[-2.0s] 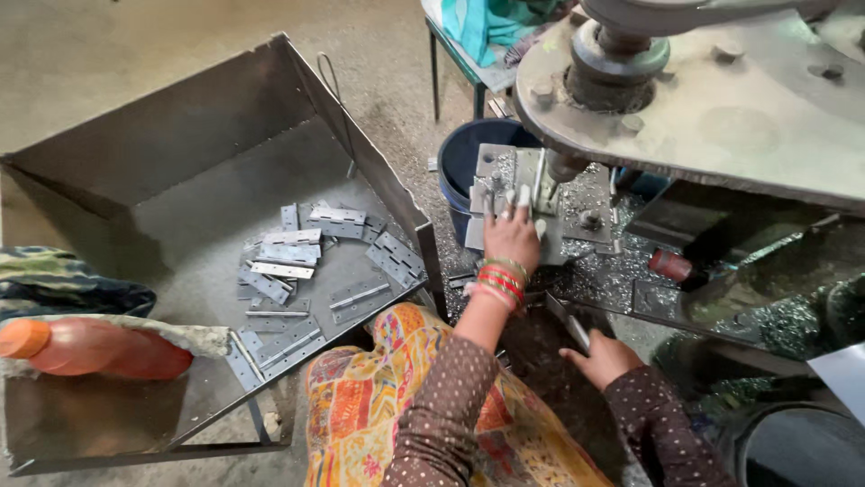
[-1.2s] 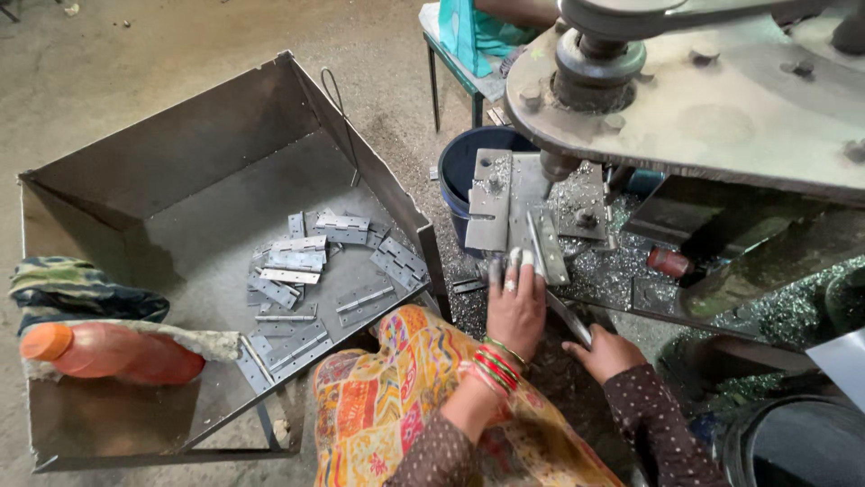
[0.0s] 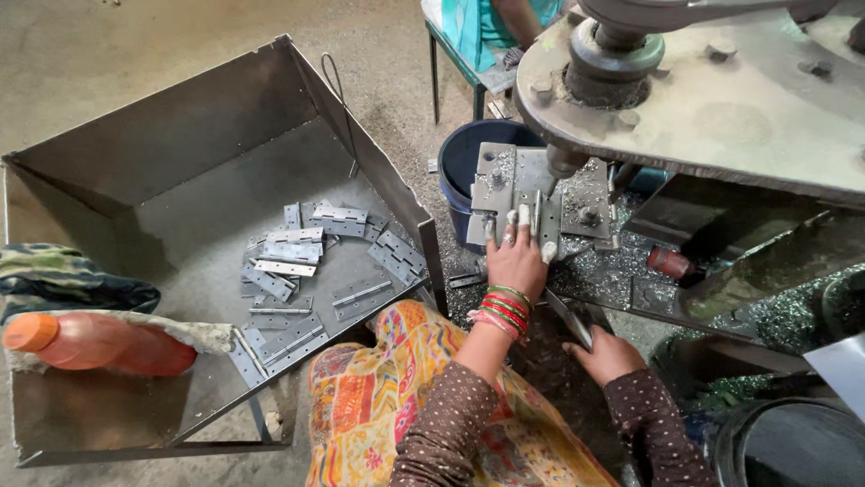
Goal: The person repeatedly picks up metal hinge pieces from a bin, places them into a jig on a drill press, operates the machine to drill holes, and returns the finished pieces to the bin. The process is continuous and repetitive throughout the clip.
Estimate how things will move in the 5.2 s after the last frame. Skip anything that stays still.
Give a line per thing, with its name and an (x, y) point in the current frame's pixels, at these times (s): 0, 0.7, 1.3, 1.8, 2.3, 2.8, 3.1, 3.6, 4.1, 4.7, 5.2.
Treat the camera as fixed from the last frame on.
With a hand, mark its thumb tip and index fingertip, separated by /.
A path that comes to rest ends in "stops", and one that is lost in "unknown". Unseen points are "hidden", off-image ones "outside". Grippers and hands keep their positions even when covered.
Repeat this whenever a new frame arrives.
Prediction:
steel butt hinge: (537, 221) (537, 215) (534, 201) (540, 185) (540, 168) stops
steel butt hinge: (278, 313) (278, 313) (278, 313) (278, 313) (278, 313) (278, 313) (271, 321) (340, 305) (338, 307) (328, 317) (374, 238)
drill press metal lever handle: (576, 326) (567, 347) (566, 345) (568, 344) (574, 346) (618, 315) (634, 316) (645, 327) (621, 328) (626, 329) (597, 332)
left hand: (545, 247)/(530, 235) (534, 249)/(525, 233) (530, 245)/(523, 231) (534, 235)/(531, 225) (537, 231)/(535, 226) (330, 292)/(301, 284) (311, 296)/(264, 292) (323, 284)/(276, 273) (305, 316)/(283, 301) (302, 328)/(302, 311) (348, 263)/(341, 250)
right hand: (568, 347)/(594, 343) (558, 360)/(581, 349) (558, 362)/(580, 357) (561, 365)/(585, 354) (562, 362)/(585, 356) (597, 329)/(623, 335) (614, 337)/(637, 334) (621, 348)/(640, 328) (604, 350)/(625, 350) (610, 351)/(634, 346) (586, 353)/(608, 351)

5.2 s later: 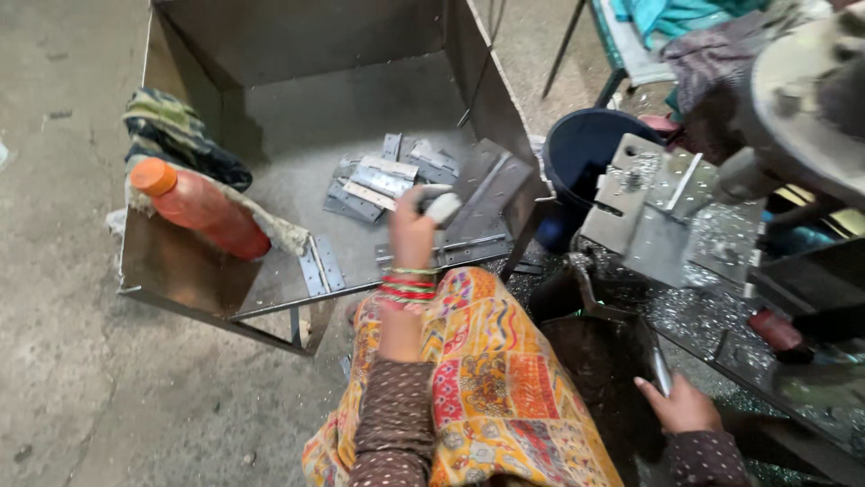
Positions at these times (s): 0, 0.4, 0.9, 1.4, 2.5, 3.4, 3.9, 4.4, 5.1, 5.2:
steel butt hinge: (480, 193) (528, 206) (615, 241) (653, 244) (653, 226) (670, 201) (670, 185) (651, 284) (622, 228) (639, 245)
drill press metal lever handle: (660, 365) (646, 362) (641, 363) (651, 354) (641, 361) (621, 374) (618, 369) (640, 361) stops
left hand: (443, 209)/(441, 194) (502, 208)/(504, 200) (587, 244)/(569, 222) (644, 285)/(637, 264) (633, 266)/(635, 249) (651, 249)/(645, 245) (641, 231)/(641, 230) (642, 308)/(650, 293) (620, 273)/(614, 239) (630, 282)/(627, 251)
right hand: (641, 381)/(662, 388) (628, 372)/(653, 385) (622, 374)/(648, 380) (631, 368)/(665, 376) (621, 379)/(647, 385) (606, 385)/(630, 385) (602, 383)/(626, 385) (622, 374)/(648, 382) stops

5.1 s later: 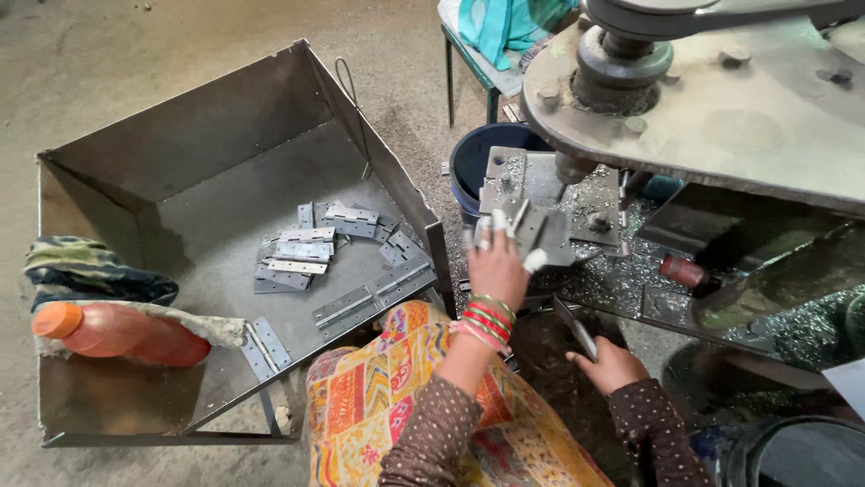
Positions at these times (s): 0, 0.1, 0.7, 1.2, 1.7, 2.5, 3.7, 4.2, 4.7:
steel butt hinge: (520, 225) (538, 234) (545, 223) (543, 222) (541, 206) (548, 180) (545, 170) stops
steel butt hinge: (345, 311) (345, 311) (345, 311) (345, 311) (345, 311) (345, 311) (353, 307) (364, 298) (364, 298)
drill press metal lever handle: (580, 334) (580, 331) (579, 348) (574, 351) (575, 352) (585, 341) (616, 332) stops
left hand: (525, 264)/(510, 237) (535, 270)/(525, 244) (544, 257)/(537, 240) (538, 257)/(533, 243) (538, 248)/(534, 235) (539, 226)/(539, 224) (342, 300)/(329, 302) (348, 293)/(323, 296) (348, 285)/(324, 285)
right hand: (569, 355)/(600, 361) (569, 355)/(600, 359) (568, 368)/(592, 362) (563, 369)/(588, 357) (564, 368)/(588, 359) (578, 366)/(604, 361) (607, 354)/(635, 362) (616, 359)/(639, 365) (612, 356)/(632, 361)

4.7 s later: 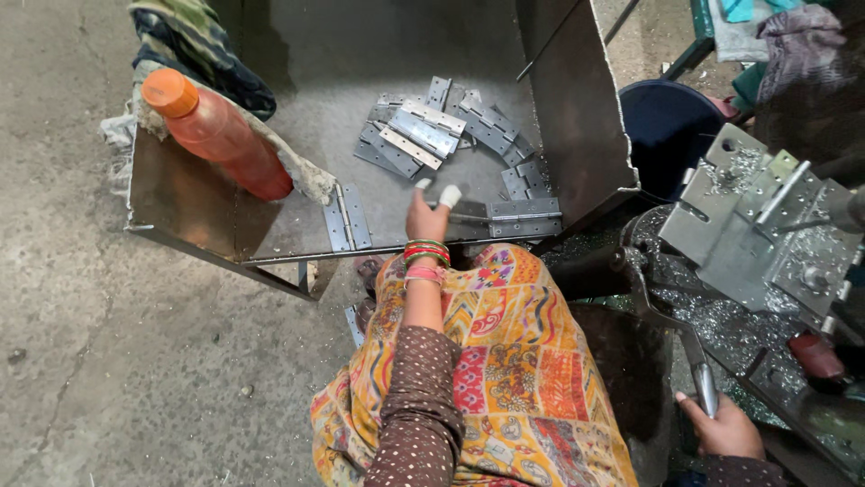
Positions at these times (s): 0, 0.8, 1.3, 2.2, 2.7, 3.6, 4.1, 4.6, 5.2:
steel butt hinge: (457, 216) (700, 277) (750, 266) (741, 253) (738, 242) (764, 217) (767, 196) (739, 312) (705, 240)
drill press metal lever handle: (703, 381) (659, 367) (669, 364) (652, 363) (663, 360) (640, 372) (637, 370) (663, 367) (662, 361)
left hand: (448, 195)/(421, 182) (648, 266)/(662, 240) (703, 300)/(706, 275) (699, 282)/(700, 262) (696, 282)/(696, 261) (714, 256)/(712, 243) (715, 232)/(716, 225) (702, 325)/(711, 313) (689, 264)/(692, 225)
right hand: (680, 397)/(693, 409) (640, 379)/(662, 386) (645, 377)/(672, 388) (629, 384)/(655, 384) (639, 378)/(663, 385) (620, 381)/(642, 387) (619, 381)/(644, 383) (641, 380)/(666, 392) (642, 378)/(666, 393)

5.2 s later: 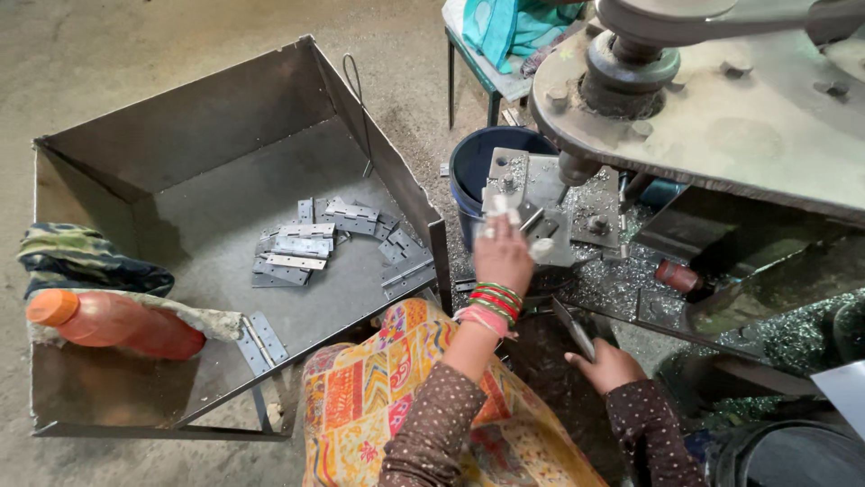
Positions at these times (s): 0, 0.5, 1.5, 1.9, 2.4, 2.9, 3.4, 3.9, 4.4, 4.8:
steel butt hinge: (524, 226) (545, 224) (546, 222) (543, 209) (549, 194) (548, 177) stops
steel butt hinge: (408, 275) (408, 275) (408, 275) (408, 275) (408, 275) (408, 275) (412, 272) (423, 273) (393, 227) (534, 238)
drill press metal lever handle: (578, 334) (582, 337) (580, 343) (573, 352) (572, 353) (577, 352) (607, 343) (625, 352) (599, 352) (582, 341)
left hand: (529, 248)/(516, 220) (547, 254)/(538, 236) (543, 252)/(537, 239) (542, 247)/(536, 237) (543, 239)/(541, 220) (545, 237)/(543, 222) (410, 264)/(400, 242) (413, 276)/(417, 253) (399, 251)/(369, 222) (547, 273)/(523, 244)
right hand: (569, 356)/(598, 360) (572, 358)/(600, 360) (567, 364)/(592, 356) (560, 369)/(584, 360) (561, 371)/(587, 361) (563, 370)/(586, 368) (595, 361)/(613, 363) (608, 371)/(624, 374) (586, 370)/(609, 372) (571, 361)/(597, 360)

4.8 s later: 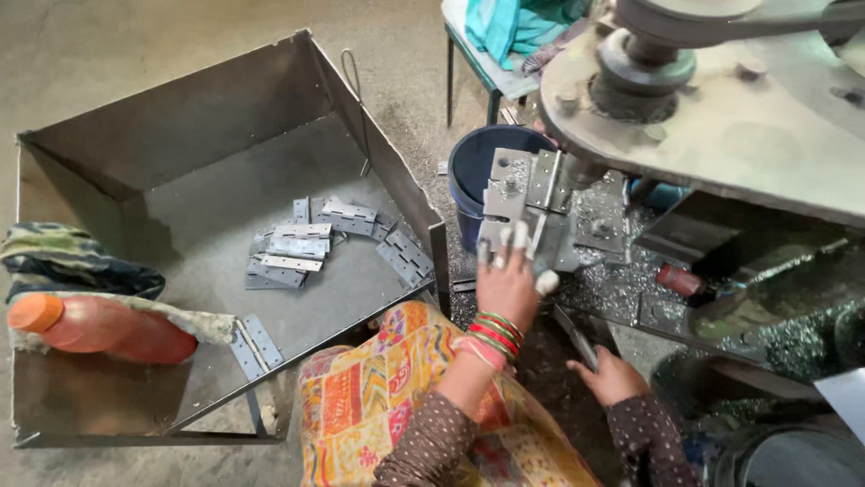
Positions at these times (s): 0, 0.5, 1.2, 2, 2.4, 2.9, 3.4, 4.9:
steel butt hinge: (535, 239) (544, 233) (545, 224) (544, 208) (550, 196) (549, 183) (545, 211) (544, 227)
drill press metal lever handle: (581, 344) (578, 347) (572, 351) (568, 360) (579, 344) (580, 345) (579, 341) (567, 362)
left hand: (548, 275)/(524, 245) (545, 254)/(533, 244) (546, 250)/(537, 235) (541, 241)/(534, 228) (544, 236)/(543, 234) (540, 227)/(537, 220) (542, 261)/(538, 254) (541, 259)/(535, 245)
right hand: (571, 363)/(597, 363) (565, 367)/(594, 366) (560, 372)/(587, 367) (559, 374)/(583, 369) (569, 368)/(594, 364) (567, 368)/(594, 366) (568, 362)/(597, 362) (556, 375)/(580, 374)

